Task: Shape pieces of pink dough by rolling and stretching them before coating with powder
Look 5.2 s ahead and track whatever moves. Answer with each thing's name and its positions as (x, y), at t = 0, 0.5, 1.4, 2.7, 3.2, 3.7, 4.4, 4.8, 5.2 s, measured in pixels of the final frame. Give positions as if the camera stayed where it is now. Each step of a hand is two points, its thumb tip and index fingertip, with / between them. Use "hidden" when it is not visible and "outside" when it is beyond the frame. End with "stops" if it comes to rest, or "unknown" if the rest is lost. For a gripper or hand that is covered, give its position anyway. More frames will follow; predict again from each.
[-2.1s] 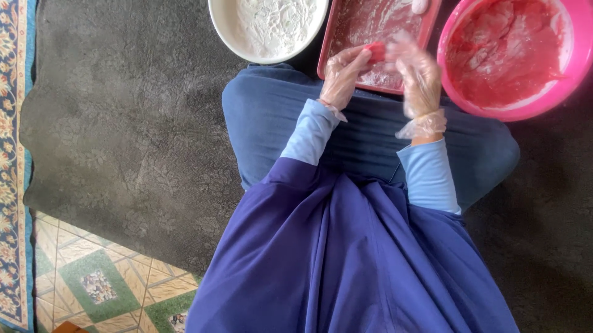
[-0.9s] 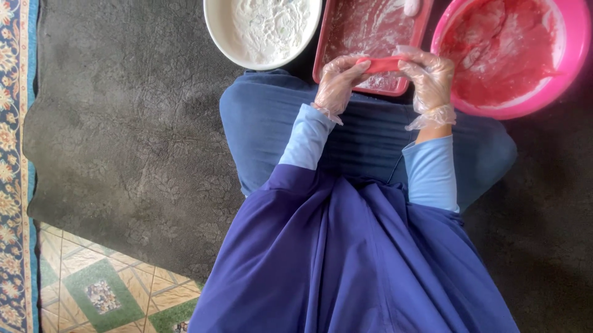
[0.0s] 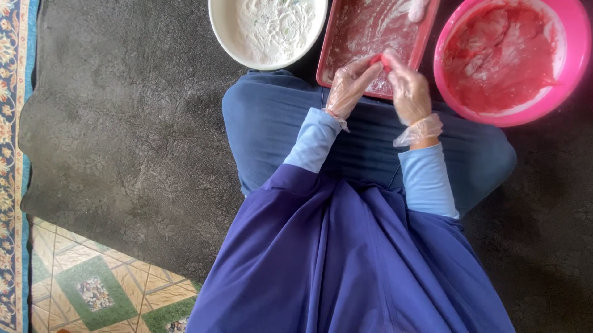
small piece of pink dough: (381, 60) (377, 68) (386, 68) (375, 66) (379, 70) (387, 66) (395, 60) (395, 51) (378, 57)
left hand: (380, 67)/(381, 54) (376, 70)/(381, 64) (373, 65)/(371, 64) (373, 68)/(379, 62) (378, 73)/(378, 70) (375, 65)/(372, 60) (369, 59)/(367, 54) (389, 66)/(387, 46) (377, 61)/(378, 49)
right hand: (390, 72)/(387, 53) (380, 75)/(393, 46) (399, 66)/(403, 58) (374, 76)/(391, 44) (379, 77)/(383, 63) (396, 64)/(400, 55) (418, 60)/(424, 47) (405, 61)/(406, 43) (392, 63)/(407, 34)

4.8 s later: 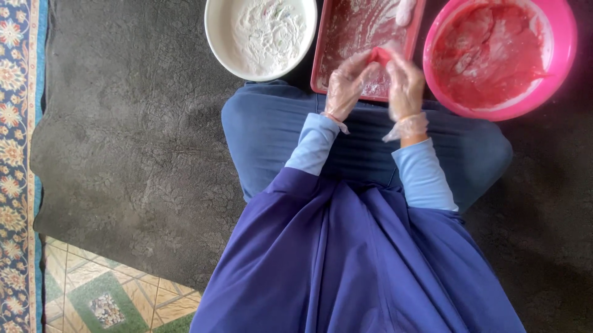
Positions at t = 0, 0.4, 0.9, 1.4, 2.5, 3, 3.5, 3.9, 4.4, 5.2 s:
small piece of pink dough: (380, 55) (365, 61) (365, 70) (374, 67) (375, 61) (363, 65) (366, 69) (373, 68) (376, 68) (370, 61)
left hand: (376, 69)/(372, 50) (363, 65)/(365, 53) (367, 71)/(369, 68) (362, 67)/(358, 63) (368, 71)/(367, 56) (355, 64)/(356, 59) (364, 73)/(366, 68) (359, 69)/(359, 66) (355, 68)/(354, 65) (365, 69)/(365, 57)
right hand: (390, 62)/(390, 46) (377, 66)/(389, 37) (364, 77)/(367, 60) (384, 68)/(386, 57) (386, 68)/(381, 51) (379, 67)/(381, 44) (368, 75)/(370, 65) (385, 68)/(389, 59) (397, 65)/(400, 55) (379, 67)/(376, 53)

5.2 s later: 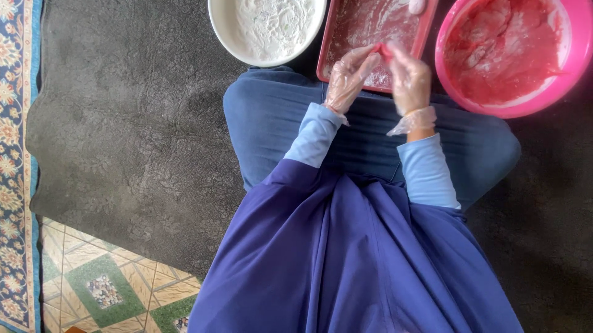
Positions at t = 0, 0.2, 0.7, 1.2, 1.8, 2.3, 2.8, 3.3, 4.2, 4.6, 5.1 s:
small piece of pink dough: (383, 51) (369, 49) (380, 59) (381, 61) (386, 58) (389, 57) (368, 51) (375, 61) (387, 60) (388, 58) (373, 50)
left hand: (377, 59)/(377, 47) (374, 60)/(370, 43) (376, 60)/(378, 47) (372, 60)/(373, 54) (365, 56)/(365, 52) (363, 56)/(363, 52) (370, 58)/(368, 46) (376, 63)/(380, 58) (365, 58)/(362, 56) (363, 57)/(364, 51) (374, 59)/(373, 44)
right hand: (392, 57)/(390, 42) (382, 66)/(377, 38) (375, 66)/(379, 50) (386, 62)/(389, 52) (405, 58)/(408, 49) (411, 55)/(415, 45) (373, 67)/(376, 44) (373, 67)/(378, 54) (406, 56)/(411, 47) (408, 57)/(410, 46) (384, 69)/(381, 43)

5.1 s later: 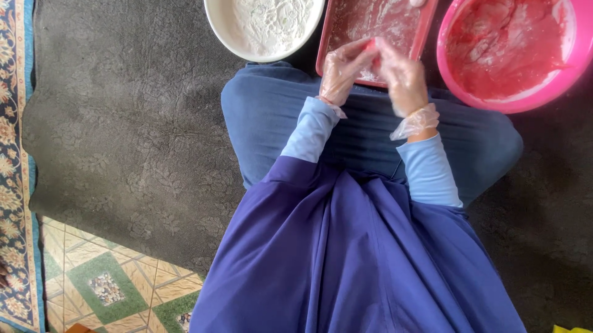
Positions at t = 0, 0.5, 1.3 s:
small piece of pink dough: (372, 45) (380, 52) (382, 56)
left hand: (373, 55)/(372, 39) (376, 56)/(382, 47) (372, 54)/(373, 51)
right hand: (383, 65)/(381, 38) (375, 58)/(381, 39) (388, 59)/(395, 46)

